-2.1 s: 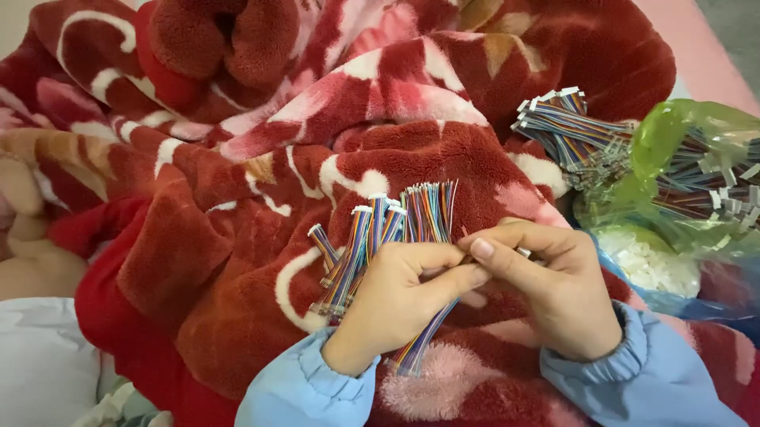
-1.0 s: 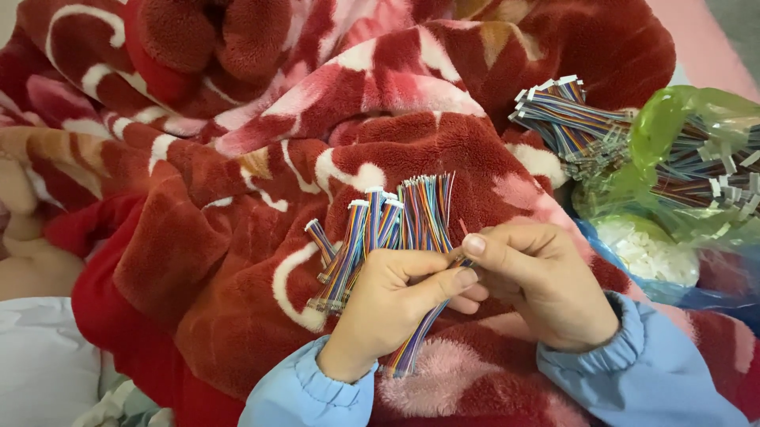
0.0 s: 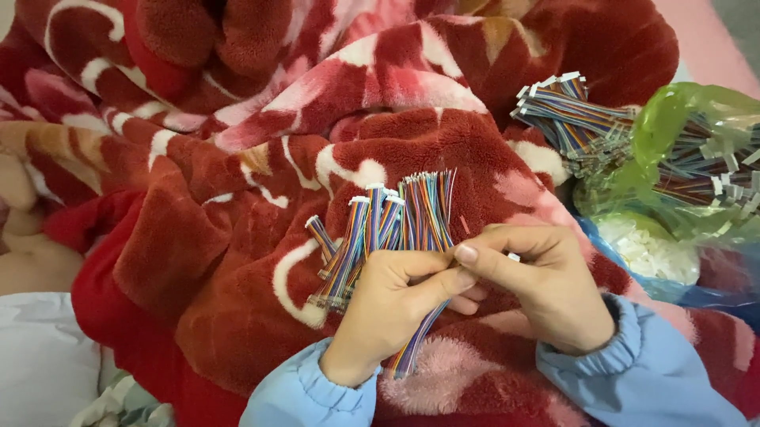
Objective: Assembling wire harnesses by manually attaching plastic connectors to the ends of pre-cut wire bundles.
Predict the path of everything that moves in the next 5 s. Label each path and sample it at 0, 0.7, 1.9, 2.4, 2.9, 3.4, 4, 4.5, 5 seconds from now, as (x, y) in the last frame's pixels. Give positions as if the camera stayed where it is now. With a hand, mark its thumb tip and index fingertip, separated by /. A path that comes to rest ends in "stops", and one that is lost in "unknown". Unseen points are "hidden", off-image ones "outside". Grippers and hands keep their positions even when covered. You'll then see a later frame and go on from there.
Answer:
rainbow wire bundle: (430, 316) (433, 312) (431, 317) (436, 316) (430, 318) (424, 308) (388, 309) (396, 315) (395, 318)
white plastic connector: hidden hidden hidden hidden hidden hidden (452, 254) (449, 264) (447, 274)
handful of white connectors: (513, 257) (519, 275) hidden hidden hidden hidden (475, 252) (480, 268) (490, 281)
left hand: (474, 273)/(482, 289) (470, 274)/(483, 282) (471, 273)/(480, 287) (473, 280)/(484, 290) (468, 275)/(482, 292) (462, 262)/(473, 279) (430, 281)/(438, 291) (442, 290)/(448, 310) (443, 295)/(447, 314)
right hand: (466, 252)/(456, 262) (471, 230)/(503, 276) (462, 243)/(449, 255) (469, 230)/(485, 282) (466, 248)/(439, 259) (467, 235)/(445, 247) (459, 266)/(440, 243) (456, 290)/(433, 247) (453, 288)/(434, 279)

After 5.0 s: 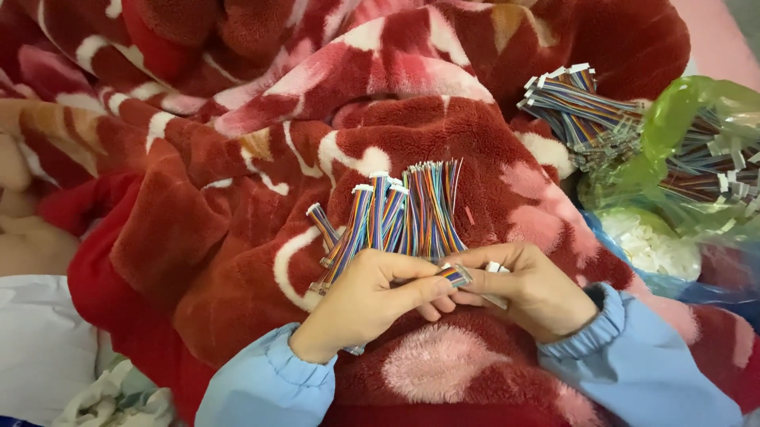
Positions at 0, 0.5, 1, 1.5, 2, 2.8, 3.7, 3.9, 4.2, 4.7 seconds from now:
rainbow wire bundle: (400, 307) (389, 310) (387, 310) (386, 311) (386, 314) (387, 302) (386, 295) (385, 293) (390, 289) (390, 284)
white plastic connector: (451, 264) (453, 274) (451, 276) (452, 281) (452, 284) (453, 277) (451, 278) (451, 280) (455, 270) (456, 261)
handful of white connectors: (495, 272) (496, 298) (494, 298) (496, 291) (495, 293) (493, 272) (494, 280) (494, 281) (497, 272) (495, 266)
left hand: (450, 285)/(453, 304) (439, 300)/(440, 310) (434, 299)/(438, 310) (432, 304)/(435, 316) (434, 306)/(437, 317) (437, 299)/(439, 316) (439, 294)/(441, 314) (436, 296)/(441, 313) (430, 294)/(430, 306) (437, 282)/(439, 277)
right hand: (458, 278)/(438, 269) (464, 280)/(446, 268) (460, 283)/(441, 271) (462, 293)/(445, 274) (463, 294)/(446, 278) (460, 288)/(449, 277) (447, 286)/(445, 276) (443, 289)/(442, 279) (455, 280)/(451, 270) (460, 269)/(451, 261)

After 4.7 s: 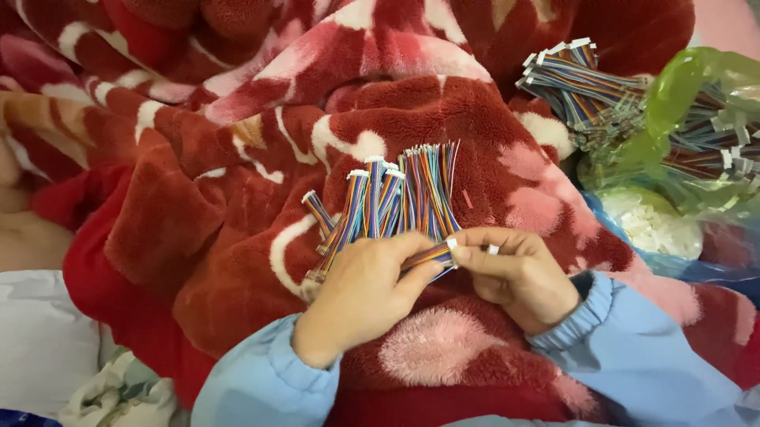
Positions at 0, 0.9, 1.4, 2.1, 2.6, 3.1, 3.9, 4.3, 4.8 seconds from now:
rainbow wire bundle: (382, 270) (371, 227) (362, 206) stops
rainbow wire bundle: hidden (440, 200) (458, 200) (450, 189) (424, 200) (417, 225) (435, 285) (443, 286) (440, 289)
white plastic connector: (452, 246) (374, 156) stops
handful of white connectors: (493, 250) hidden hidden hidden hidden hidden (540, 228) hidden hidden
left hand: (433, 268)/(435, 262) (368, 206)/(345, 166) (428, 239)/(434, 224) (466, 249)/(477, 245) (446, 225)/(466, 235) (402, 159)/(422, 153) (487, 249)/(483, 272) (494, 259)/(500, 271) (487, 258)/(495, 272)
right hand: (456, 254)/(448, 246) (451, 229)/(461, 232) (495, 219)/(497, 233) (452, 268)/(464, 307) (452, 280)/(479, 302) (438, 297)/(472, 322) (485, 214)/(462, 222) (485, 213)/(478, 243) (487, 213)/(468, 240)

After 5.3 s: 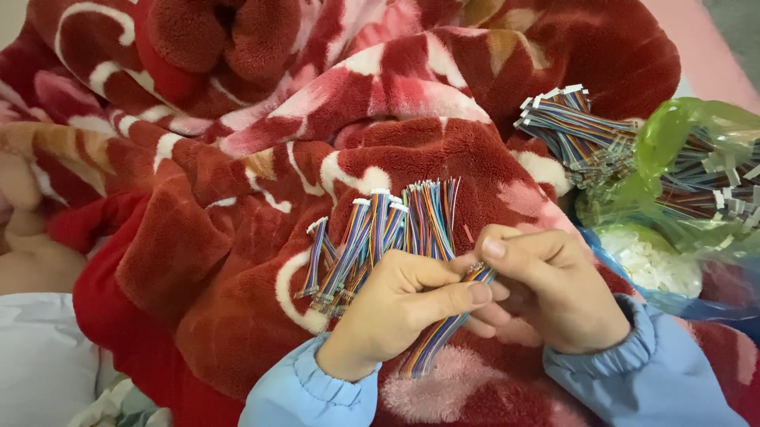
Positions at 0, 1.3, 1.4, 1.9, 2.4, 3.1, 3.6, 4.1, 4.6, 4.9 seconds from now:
rainbow wire bundle: (444, 325) (427, 307) (423, 306) (422, 306) (393, 317) (391, 323) (393, 325) (389, 323) stops
white plastic connector: hidden hidden hidden hidden (463, 272) (453, 285) (459, 294) (455, 291) stops
handful of white connectors: hidden hidden hidden hidden (482, 259) (489, 284) (494, 285) (500, 286) (493, 286) (493, 285)
left hand: (491, 293)/(504, 310) (470, 265)/(460, 290) (464, 265)/(463, 292) (462, 261)/(470, 283) (439, 297)/(440, 317) (453, 312)/(448, 331) (440, 320)/(430, 342) (439, 317)/(426, 335) stops
right hand: (488, 242)/(495, 303) (472, 235)/(456, 229) (487, 229)/(451, 259) (479, 229)/(449, 241) (468, 294)/(443, 241) (465, 298)/(446, 285) (469, 304)/(449, 291) (465, 300)/(447, 289) stops

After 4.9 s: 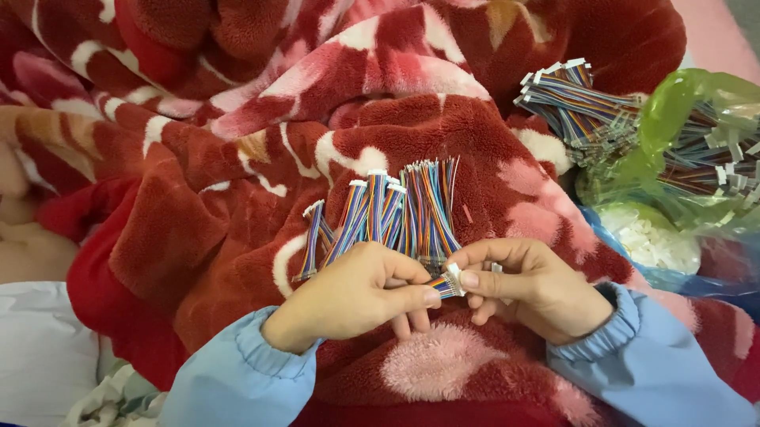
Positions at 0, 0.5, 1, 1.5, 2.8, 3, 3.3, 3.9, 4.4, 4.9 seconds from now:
rainbow wire bundle: (388, 311) (388, 309) (387, 307) (386, 308) (385, 296) (383, 295) (380, 292) (382, 294) (380, 293) (376, 290)
left hand: (440, 299)/(429, 321) (441, 302)/(427, 326) (439, 304)/(430, 325) (441, 307)/(426, 330) (438, 285)/(420, 321) (437, 284)/(419, 320) (436, 288)/(417, 315) (440, 278)/(404, 300) (444, 299)/(436, 272) (429, 285)/(427, 283)

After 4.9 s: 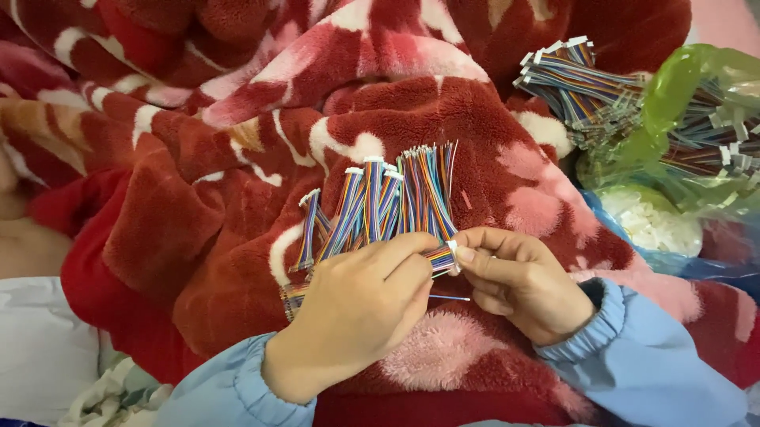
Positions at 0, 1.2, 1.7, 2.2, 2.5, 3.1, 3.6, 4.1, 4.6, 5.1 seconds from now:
rainbow wire bundle: (372, 279) (371, 281) (372, 270) (368, 265) (373, 270) (370, 265) (373, 264) (371, 237) (372, 211) (372, 211)
white plastic connector: (452, 251) (451, 253) (459, 254) (453, 251) (451, 252) (450, 252) (444, 240) (374, 159) stops
left hand: (426, 272)/(424, 271) (434, 272)/(424, 278) (446, 274)/(433, 283) (439, 264)/(428, 267) (436, 261)/(432, 263) (439, 263)/(435, 265) (436, 258)/(428, 257) (389, 219)/(377, 176) (440, 247)/(444, 235) (441, 212)/(464, 203)
right hand: (460, 258)/(452, 254) (458, 259)/(449, 257) (461, 252)/(455, 250) (462, 255)/(451, 248) (458, 257)/(450, 250) (456, 258)/(449, 254) (464, 246)/(455, 241) (455, 246)/(462, 245) (467, 241)/(468, 243) (476, 290)/(455, 302)

